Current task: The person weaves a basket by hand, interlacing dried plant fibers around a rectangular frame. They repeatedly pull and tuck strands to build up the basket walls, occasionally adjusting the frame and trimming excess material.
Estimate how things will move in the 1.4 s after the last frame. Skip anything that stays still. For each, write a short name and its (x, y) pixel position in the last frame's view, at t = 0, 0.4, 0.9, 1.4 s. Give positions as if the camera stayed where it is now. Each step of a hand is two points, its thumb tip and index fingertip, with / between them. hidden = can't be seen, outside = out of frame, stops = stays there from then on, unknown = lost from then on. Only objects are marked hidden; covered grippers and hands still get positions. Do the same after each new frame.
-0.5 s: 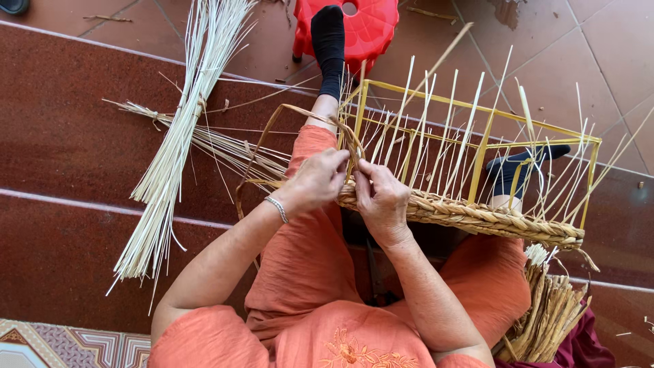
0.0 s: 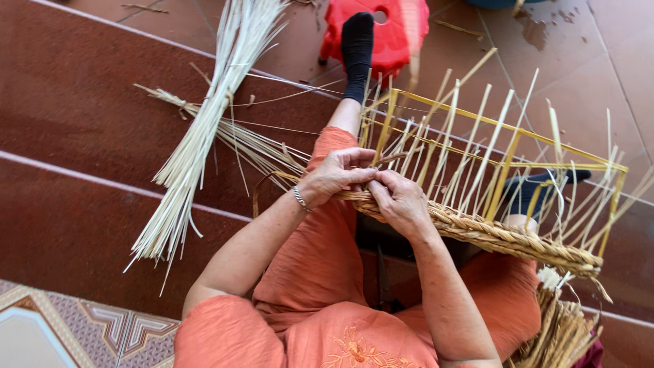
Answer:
long tan dried fiber strand: (417, 125) (411, 92) (409, 110) (382, 120)
left hand: (379, 169)/(387, 151) (350, 176)/(355, 163) (336, 155)/(332, 151) (296, 149)/(309, 163)
right hand: (371, 181)/(370, 174) (372, 182)/(374, 171) (390, 190)/(391, 184) (379, 192)/(379, 183)

